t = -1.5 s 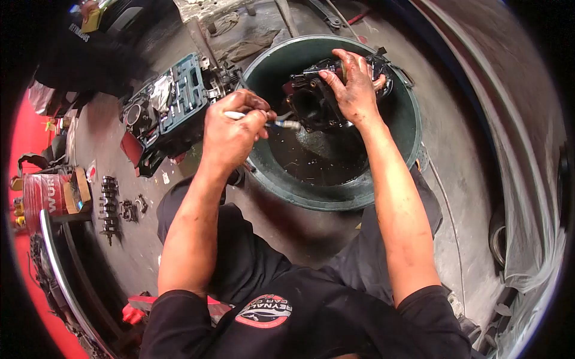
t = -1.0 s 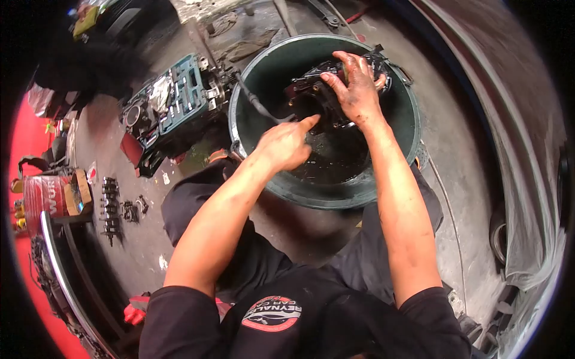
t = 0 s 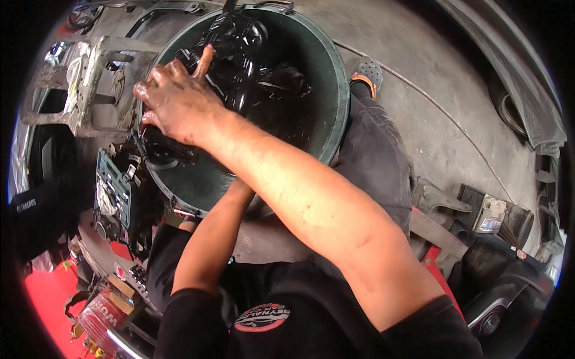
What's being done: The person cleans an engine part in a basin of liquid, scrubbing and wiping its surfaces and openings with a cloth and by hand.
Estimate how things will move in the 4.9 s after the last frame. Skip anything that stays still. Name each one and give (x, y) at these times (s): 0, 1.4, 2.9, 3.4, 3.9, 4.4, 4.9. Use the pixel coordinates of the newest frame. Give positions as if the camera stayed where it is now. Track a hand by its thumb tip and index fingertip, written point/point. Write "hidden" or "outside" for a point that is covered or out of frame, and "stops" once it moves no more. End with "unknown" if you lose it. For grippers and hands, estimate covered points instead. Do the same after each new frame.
black plastic intake manifold: (211, 85) (177, 120) (174, 113) (175, 119) stops
gray cleaning cloth: hidden (216, 165) (203, 164) (214, 168) (206, 171) (247, 148) (238, 156)
left hand: (275, 154)/(271, 142) (205, 168)/(200, 165) (200, 169)/(190, 147) (198, 174)/(188, 143) (196, 173)/(194, 160) (235, 161)/(236, 163) (231, 157)/(223, 157)
right hand: (144, 121)/(139, 90) (147, 116)/(138, 85) (158, 114)/(147, 88) stops

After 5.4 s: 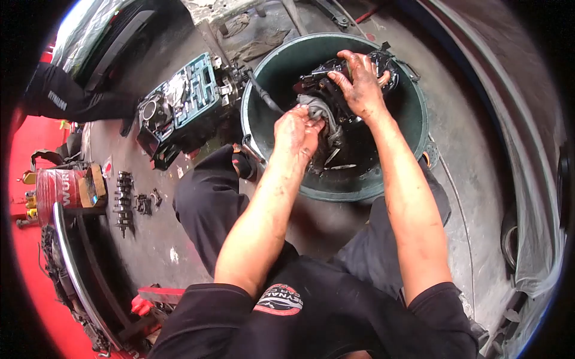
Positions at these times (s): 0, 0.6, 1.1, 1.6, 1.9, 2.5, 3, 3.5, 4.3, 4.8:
gray cleaning cloth: (323, 118) (330, 132) (330, 114) (327, 115) (329, 115) (325, 124) (328, 124) (327, 120) (325, 110) (331, 120)
left hand: (306, 105)/(309, 102) (318, 127)/(321, 117) (319, 105)/(319, 93) (321, 120)/(324, 100) (339, 123)/(341, 103) (310, 136)/(324, 112) (316, 134)/(327, 116) (315, 127)/(328, 107) (324, 125)/(329, 109) (321, 132)/(326, 116)
right hand: (330, 75)/(339, 55) (331, 74)/(338, 55) (334, 77)/(343, 57) (333, 76)/(341, 57) (335, 78)/(343, 58) stops

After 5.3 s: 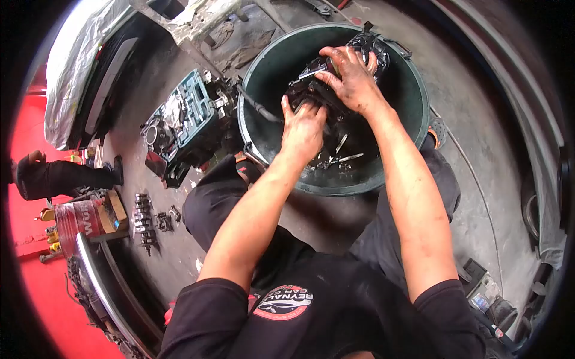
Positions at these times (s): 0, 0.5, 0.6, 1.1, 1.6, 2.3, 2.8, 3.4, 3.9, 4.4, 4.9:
gray cleaning cloth: (322, 124) (316, 148) (315, 145) (311, 150) (321, 159) (327, 152) (330, 154) (318, 137) (311, 145) (316, 124) (322, 115)
left hand: (317, 130)/(321, 109) (304, 148)/(308, 116) (301, 138)/(307, 108) (308, 157)/(310, 140) (320, 150)/(314, 152) (323, 167)/(319, 158) (332, 144)/(327, 137) (321, 137)/(313, 133) (313, 139)/(309, 148) (298, 99)/(301, 100) (311, 101)/(303, 93)

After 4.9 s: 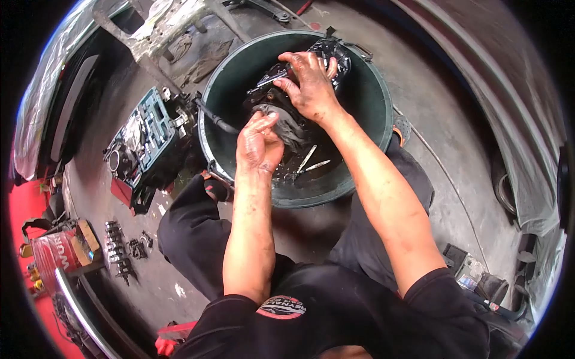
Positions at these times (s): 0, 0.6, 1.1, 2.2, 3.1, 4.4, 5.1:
gray cleaning cloth: (286, 127) (288, 131) (288, 130) (290, 139) (273, 122) (276, 123) (301, 140)
left hand: (274, 115)/(265, 107) (282, 137)/(279, 124) (288, 129)/(284, 107) (279, 142)/(276, 127) (265, 134)/(268, 121) (275, 141)/(275, 121) (297, 133)/(297, 121)

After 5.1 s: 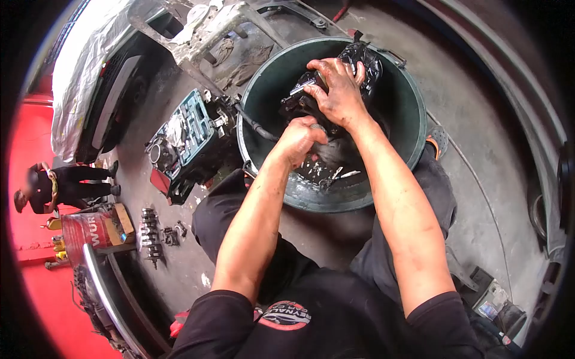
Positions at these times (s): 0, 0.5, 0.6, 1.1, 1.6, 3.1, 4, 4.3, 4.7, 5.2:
gray cleaning cloth: (329, 146) (319, 134) (318, 140) (320, 142) (317, 132) (320, 129) (325, 134) (315, 133) (316, 132) (311, 123)
left hand: (325, 139)/(326, 128) (317, 149)/(316, 128) (312, 151)/(314, 128) (312, 146)/(314, 138) (307, 143)/(309, 136) (317, 145)/(314, 142) (325, 143)/(321, 139) (311, 144)/(316, 128) (312, 142)/(316, 130) (306, 140)/(307, 125)
right hand: (308, 87)/(309, 66) (309, 90)/(310, 67) (307, 91)/(308, 68) (304, 86)/(313, 63) (303, 85)/(310, 63) (306, 82)/(319, 59) (306, 80)/(323, 67) (307, 77)/(328, 63) (311, 78)/(328, 67) (309, 79)/(324, 67)

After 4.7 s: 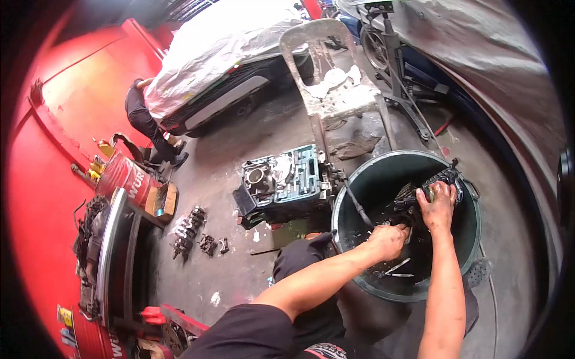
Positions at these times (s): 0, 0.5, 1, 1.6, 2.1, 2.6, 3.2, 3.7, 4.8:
black plastic intake manifold: (422, 199) (426, 199) (423, 205) (427, 209) (428, 206) (424, 206) (432, 203) (423, 209) (424, 215)
gray cleaning cloth: (406, 233) (404, 224) (400, 232) (404, 237) (418, 245) (392, 260) (410, 254) (404, 242) (390, 254)
left hand: (401, 240)/(406, 231) (396, 236)/(400, 225) (393, 235)/(398, 218) (398, 242)/(404, 230) (417, 236)/(421, 232) (404, 244)/(406, 237) (413, 247)/(418, 240) (395, 248)/(400, 238) (393, 258)/(387, 254)
right hand: (421, 193)/(434, 189) (420, 193)/(432, 187) (417, 193)/(430, 180) (418, 194)/(430, 184) (420, 193)/(433, 183) (417, 194)/(430, 186) (419, 194)/(431, 189) (417, 197)/(429, 188) (424, 215)/(450, 205)

